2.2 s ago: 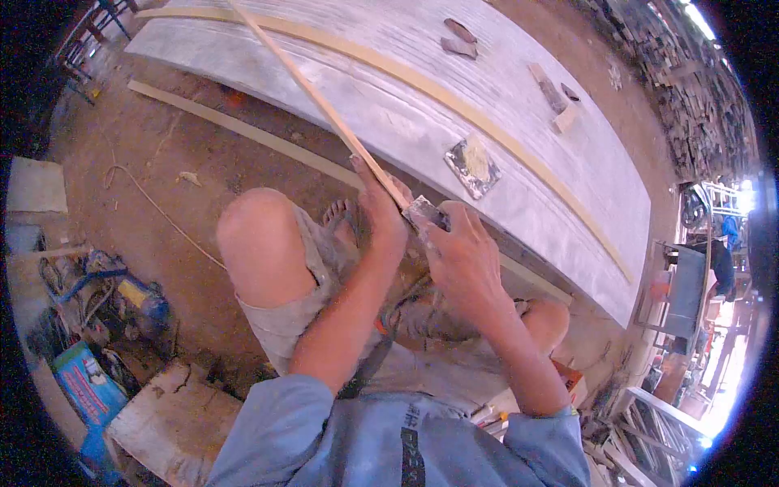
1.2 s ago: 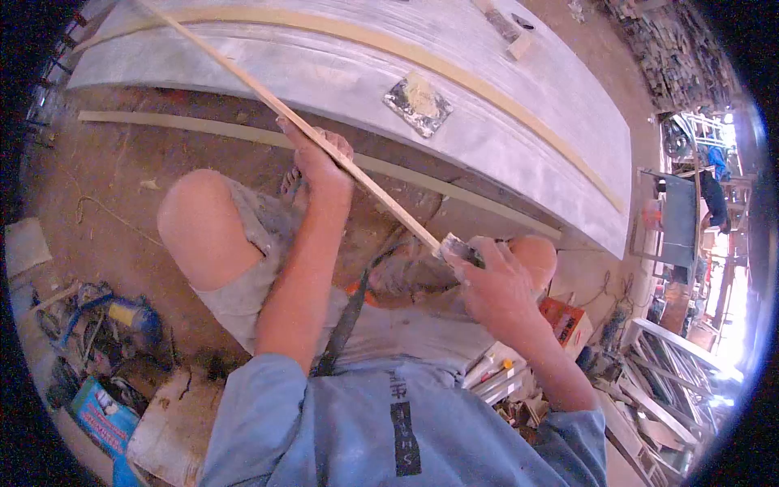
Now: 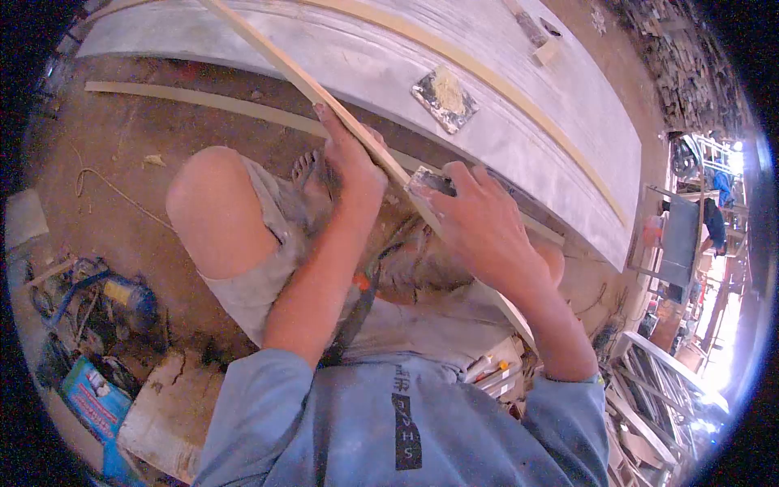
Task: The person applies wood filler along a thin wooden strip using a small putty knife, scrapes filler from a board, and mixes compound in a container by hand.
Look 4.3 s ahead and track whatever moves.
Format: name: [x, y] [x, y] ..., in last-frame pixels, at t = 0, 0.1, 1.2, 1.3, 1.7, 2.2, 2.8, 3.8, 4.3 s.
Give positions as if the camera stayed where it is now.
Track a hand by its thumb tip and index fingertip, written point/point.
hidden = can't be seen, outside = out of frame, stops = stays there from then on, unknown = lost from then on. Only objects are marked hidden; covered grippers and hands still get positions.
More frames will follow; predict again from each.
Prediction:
long thin wooden strip: [347, 119] [352, 123] [453, 136] [475, 145] [482, 178] [599, 262] [607, 286] [612, 267] [612, 267]
small putty knife: [431, 183] [441, 196] [519, 300] [531, 295] [549, 286] [559, 293] [548, 311] [547, 251] [545, 261]
square filler mixing board: [444, 99] [444, 99] [444, 99] [444, 99] [444, 99] [444, 99] [440, 100] [501, 215] [524, 224]
left hand: [315, 111]/[352, 129] [316, 109]/[354, 128] [404, 98]/[404, 98] [434, 125]/[431, 119] [496, 265]/[490, 267] [498, 141]/[480, 127] [431, 116]/[397, 69] [515, 193]/[514, 187] [539, 199]/[532, 183]
right hand: [451, 212]/[427, 188] [461, 226]/[436, 200] [522, 323]/[523, 295] [532, 317]/[534, 291] [554, 306]/[553, 282] [559, 311]/[564, 289] [544, 326]/[550, 303] [550, 259]/[548, 229] [547, 266]/[534, 249]

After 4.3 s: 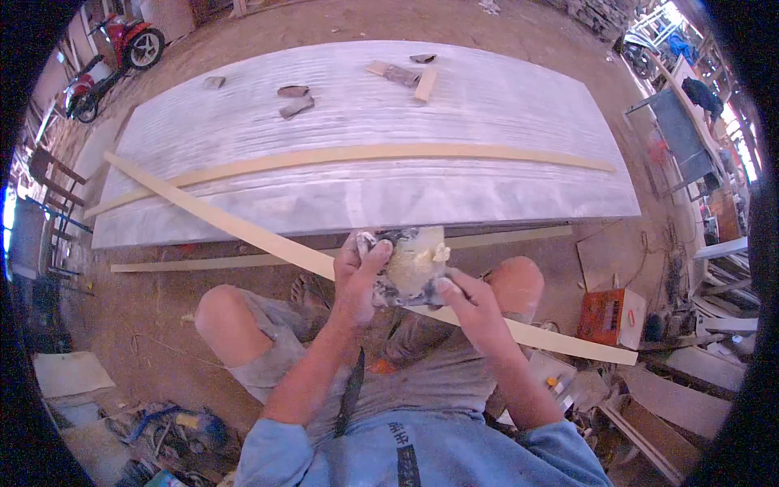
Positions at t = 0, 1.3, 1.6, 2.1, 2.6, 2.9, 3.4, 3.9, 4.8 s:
small putty knife: [441, 285] [553, 278] [460, 292] [441, 286] [413, 295] [435, 268] [455, 244] [407, 267] [416, 262]
square filler mixing board: [405, 265] [461, 261] [440, 236] [437, 247] [412, 247] [411, 267] [407, 266] [387, 242] [379, 269]
left hand: [383, 245]/[383, 233] [450, 233]/[462, 230] [408, 224]/[426, 212] [408, 253]/[423, 244] [374, 252]/[396, 242] [385, 271]/[408, 263] [389, 264]/[401, 248] [350, 230]/[383, 225] [378, 273]/[379, 249]
right hand: [438, 289]/[430, 280] [564, 279]/[554, 258] [471, 293]/[456, 288] [442, 284]/[426, 280] [423, 288]/[410, 298] [441, 258]/[428, 268] [469, 234]/[457, 235] [409, 275]/[411, 268] [425, 261]/[414, 272]

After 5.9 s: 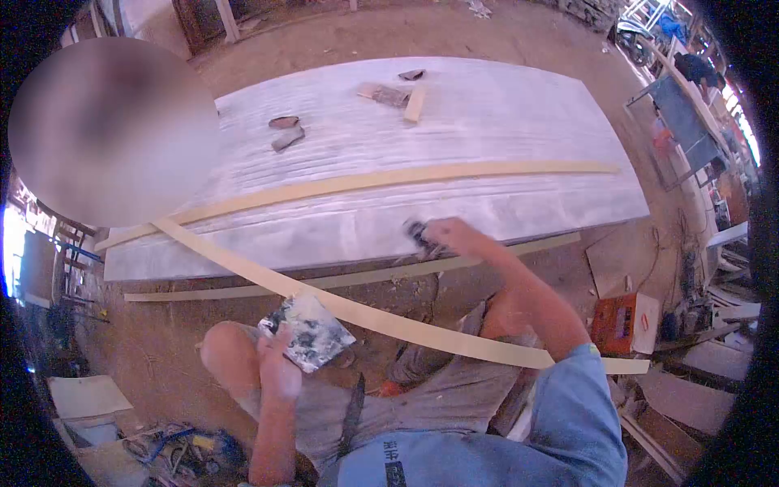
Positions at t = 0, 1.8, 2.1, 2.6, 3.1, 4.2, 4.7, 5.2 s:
small putty knife: [420, 234] [514, 317] [519, 319] [520, 320] [519, 316] [514, 299] [498, 292] [509, 293]
square filler mixing board: [308, 331] [400, 373] [396, 372] [402, 370] [392, 373] [389, 369] [389, 373] [427, 348]
round open tin can: hidden [519, 319] [519, 319] [519, 319] [519, 319] [516, 305] [508, 296] [510, 297]
left hand: [287, 327]/[289, 314] [388, 348]/[388, 336] [384, 349]/[384, 339] [386, 340]/[393, 336] [379, 349]/[379, 339] [380, 347]/[378, 335] [379, 351]/[377, 339] [417, 322]/[411, 308]
right hand: [429, 230]/[428, 234] [519, 316]/[517, 316] [515, 319]/[519, 317] [512, 320]/[511, 317] [513, 321]/[519, 318] [513, 305]/[516, 299] [504, 297]/[505, 290] [508, 299]/[512, 297]

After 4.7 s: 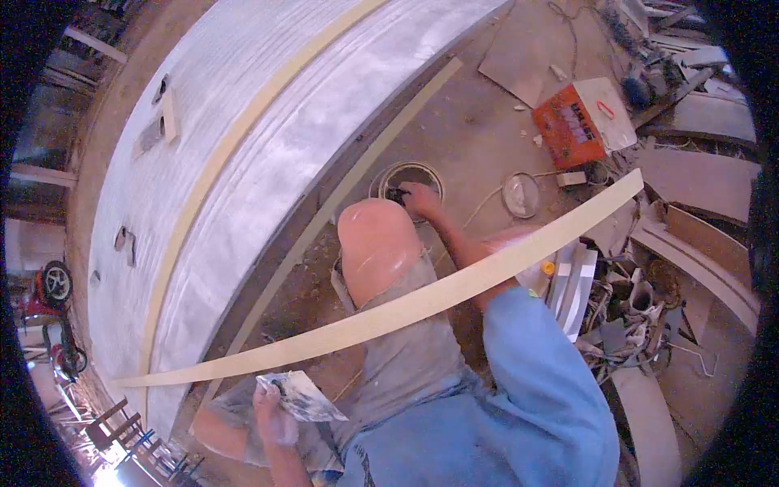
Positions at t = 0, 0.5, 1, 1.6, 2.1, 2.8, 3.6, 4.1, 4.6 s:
small putty knife: [396, 194] [405, 190] [406, 186] [400, 185] [397, 197] [398, 189] [416, 193] [375, 157] [332, 147]
square filler mixing board: [303, 397] [283, 385] [322, 205] [381, 221] [382, 223] [383, 232] [360, 216] [303, 180] [290, 190]
left hand: [273, 391]/[273, 375] [243, 380]/[240, 361] [323, 187]/[317, 184] [385, 207]/[383, 201] [380, 214]/[379, 194] [381, 221]/[382, 203] [349, 214]/[350, 210] [276, 177]/[289, 167] [264, 192]/[274, 172]
right hand: [405, 195]/[402, 185] [407, 197]/[413, 189] [407, 194]/[414, 184] [404, 191]/[408, 180] [405, 206]/[405, 195] [398, 194]/[401, 182] [426, 195]/[427, 193] [395, 175]/[375, 151] [359, 171]/[322, 146]

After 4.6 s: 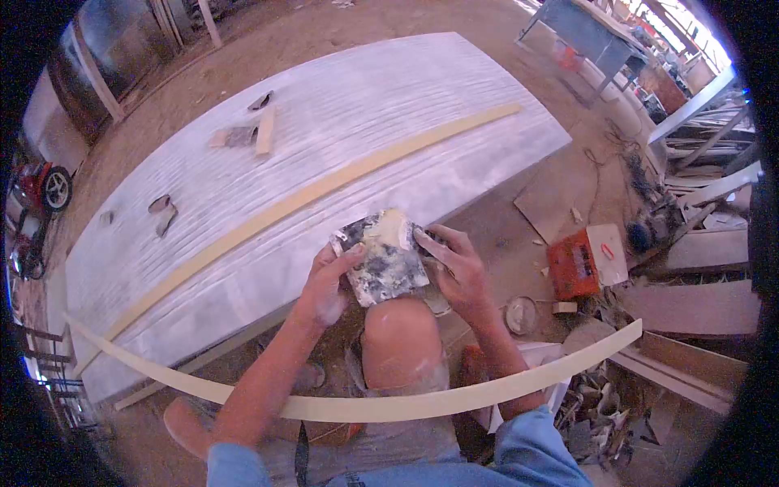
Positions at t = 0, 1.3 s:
small putty knife: [425, 237] [512, 394]
square filler mixing board: [381, 256] [222, 360]
left hand: [362, 248]/[370, 236] [200, 368]/[210, 352]
right hand: [434, 261]/[421, 234] [492, 417]/[509, 409]

